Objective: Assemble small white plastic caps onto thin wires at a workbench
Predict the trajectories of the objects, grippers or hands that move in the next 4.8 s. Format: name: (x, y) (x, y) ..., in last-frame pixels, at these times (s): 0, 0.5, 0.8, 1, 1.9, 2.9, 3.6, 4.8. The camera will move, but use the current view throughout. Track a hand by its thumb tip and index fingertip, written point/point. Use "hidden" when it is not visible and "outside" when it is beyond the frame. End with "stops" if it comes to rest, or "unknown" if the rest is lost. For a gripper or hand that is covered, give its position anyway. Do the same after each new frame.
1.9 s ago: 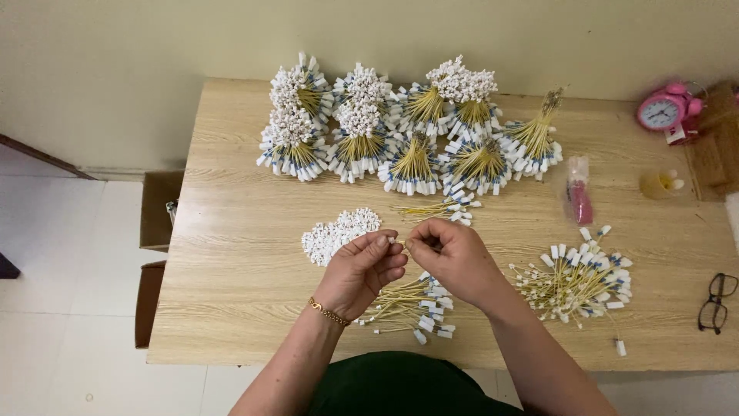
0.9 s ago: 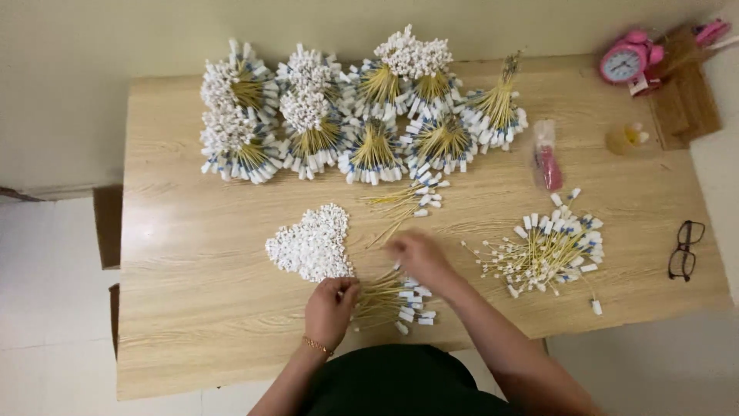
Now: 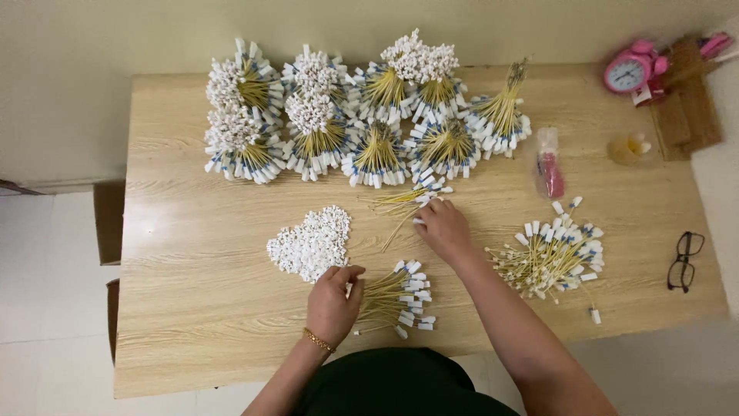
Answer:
yellow wire with white and blue connector: (413, 223) (373, 253) (383, 244) (381, 236) (385, 244) (382, 254) (382, 248) (401, 242)
left hand: (360, 279)/(363, 271) (387, 258)/(396, 242) (357, 259)/(361, 255) (332, 253)/(334, 251) (362, 248)/(365, 247) (349, 244)/(354, 247) (347, 239)/(357, 242) (353, 225)/(350, 218)
right hand: (416, 224)/(420, 218) (396, 252)/(395, 256) (421, 238)/(423, 243) (429, 230)/(432, 238) (373, 247)/(370, 253) (370, 250)/(370, 256) (372, 246)/(366, 249) (392, 247)/(391, 248)

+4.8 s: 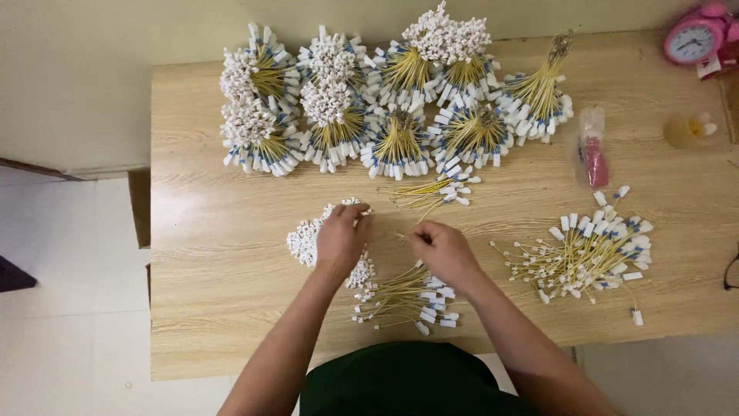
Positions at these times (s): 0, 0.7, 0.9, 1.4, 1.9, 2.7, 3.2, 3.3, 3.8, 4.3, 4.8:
yellow wire with white and blue connector: (420, 239) (419, 234) (400, 254) (387, 267) (396, 260) (391, 259) (396, 288) (397, 287) hidden hidden hidden
yellow wire with white and blue connector: (432, 209) (432, 209) (432, 209) (432, 209) (432, 209) (432, 209) (422, 215) (420, 216) (401, 233) (403, 248) (391, 268)
small white plastic cap: (366, 213) (370, 217) (363, 250) (363, 255) (371, 255) (373, 259) hidden hidden hidden hidden hidden
left hand: (371, 219)/(367, 211) (370, 221)/(367, 222) (361, 239)/(348, 248) (353, 250)/(361, 249) (361, 256)/(367, 249) (369, 259)/(372, 254) (366, 299)/(368, 290) (370, 295)/(371, 288) (402, 242)/(396, 215) (348, 269)/(355, 264) (384, 280)/(389, 274)
right hand: (410, 245)/(410, 245) (415, 241)/(410, 241) (394, 257)/(391, 259) (377, 271)/(379, 276) (384, 268)/(386, 275) (379, 268)/(381, 267) (450, 202)/(445, 196) (445, 204)/(441, 192) (423, 229)/(424, 222) (449, 250)/(444, 239) (404, 281)/(407, 272)

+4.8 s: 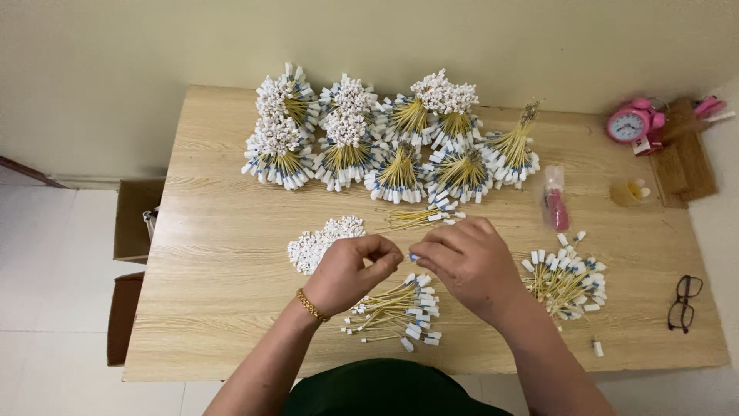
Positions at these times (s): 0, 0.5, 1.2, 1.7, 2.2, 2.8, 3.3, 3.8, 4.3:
yellow wire with white and blue connector: (400, 257) (402, 258) (403, 250) (412, 254) (408, 253) (407, 251) (407, 254) (396, 257) (393, 281)
left hand: (397, 258)/(400, 257) (359, 274)/(366, 274) (352, 258)/(352, 262) (382, 257)/(380, 258) (379, 252)/(383, 255) (380, 250)/(382, 248) (379, 246)/(380, 249) (375, 256)/(377, 260) (372, 280)/(372, 285)
right hand: (416, 258)/(419, 251) (440, 251)/(439, 241) (449, 252)/(446, 241) (405, 262)/(394, 243) (394, 254)/(393, 253) (398, 251)/(396, 255) (397, 251)/(398, 258) (385, 253)/(388, 254) (386, 282)/(387, 283)

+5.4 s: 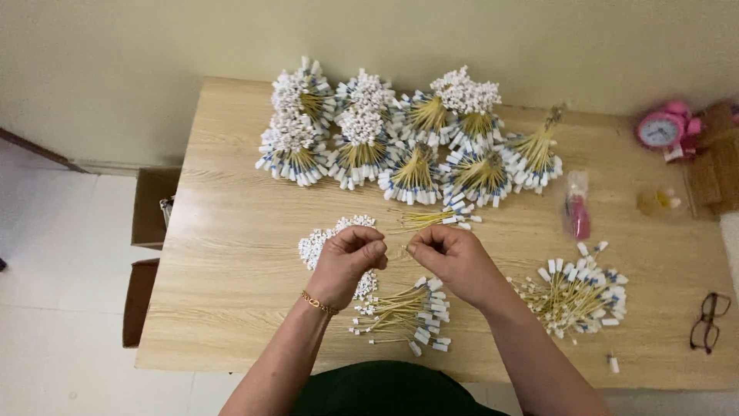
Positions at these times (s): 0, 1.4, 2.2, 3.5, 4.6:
yellow wire with white and blue connector: (420, 250) (412, 265) (414, 265) (416, 265) (394, 309)
small white plastic cap: (383, 244) (386, 260) (388, 260) (390, 261) (364, 308)
left hand: (384, 244)/(381, 238) (381, 263)/(385, 256) (382, 262)/(386, 255) (385, 262)/(388, 256) (361, 309)/(364, 307)
right hand: (413, 249)/(411, 254) (400, 265)/(403, 269) (400, 267)/(404, 274) (400, 263)/(402, 265) (464, 238)/(462, 234)

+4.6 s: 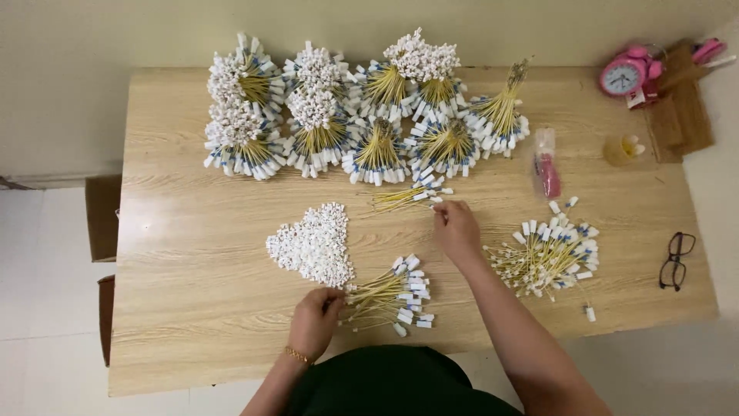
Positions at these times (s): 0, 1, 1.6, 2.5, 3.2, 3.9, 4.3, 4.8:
yellow wire with white and blue connector: (411, 205) (381, 245) (383, 249) (386, 253) (385, 248) (382, 252) (383, 249) (378, 254)
left hand: (341, 301)/(343, 298) (389, 244)/(390, 236) (347, 262)/(350, 263) (359, 251)/(361, 249) (353, 247)/(358, 244) (350, 246)/(357, 249) (353, 247)/(357, 247) (348, 248)/(353, 253)
right hand: (437, 214)/(435, 210) (405, 234)/(393, 230) (421, 223)/(421, 202) (376, 251)/(375, 258) (375, 248)/(372, 250) (367, 253)/(364, 250) (370, 250)/(368, 254) (365, 254)/(361, 256)

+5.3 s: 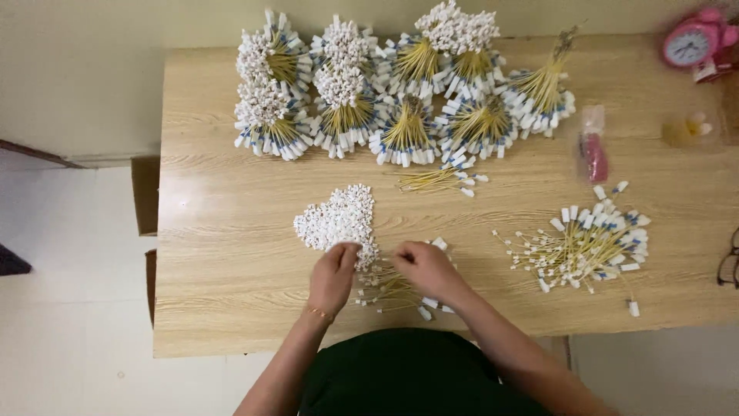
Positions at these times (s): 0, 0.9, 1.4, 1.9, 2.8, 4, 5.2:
yellow wire with white and blue connector: (406, 259) (420, 214) (397, 241) (402, 239) (398, 241) hidden hidden
yellow wire with white and blue connector: hidden hidden hidden hidden hidden (417, 216) (401, 241)
small white plastic cap: hidden (372, 205) (375, 237) (378, 237) (378, 243) hidden hidden
left hand: (360, 246)/(365, 249) (370, 212)/(368, 205) (368, 239)/(370, 231) (371, 239)/(373, 233) (375, 244)/(378, 239) (411, 223)/(414, 201) (366, 233)/(378, 239)
right hand: (393, 264)/(395, 263) (413, 214)/(412, 218) (389, 244)/(388, 248) (393, 245)/(392, 250) (386, 246)/(388, 243) (439, 205)/(436, 200) (394, 245)/(389, 247)

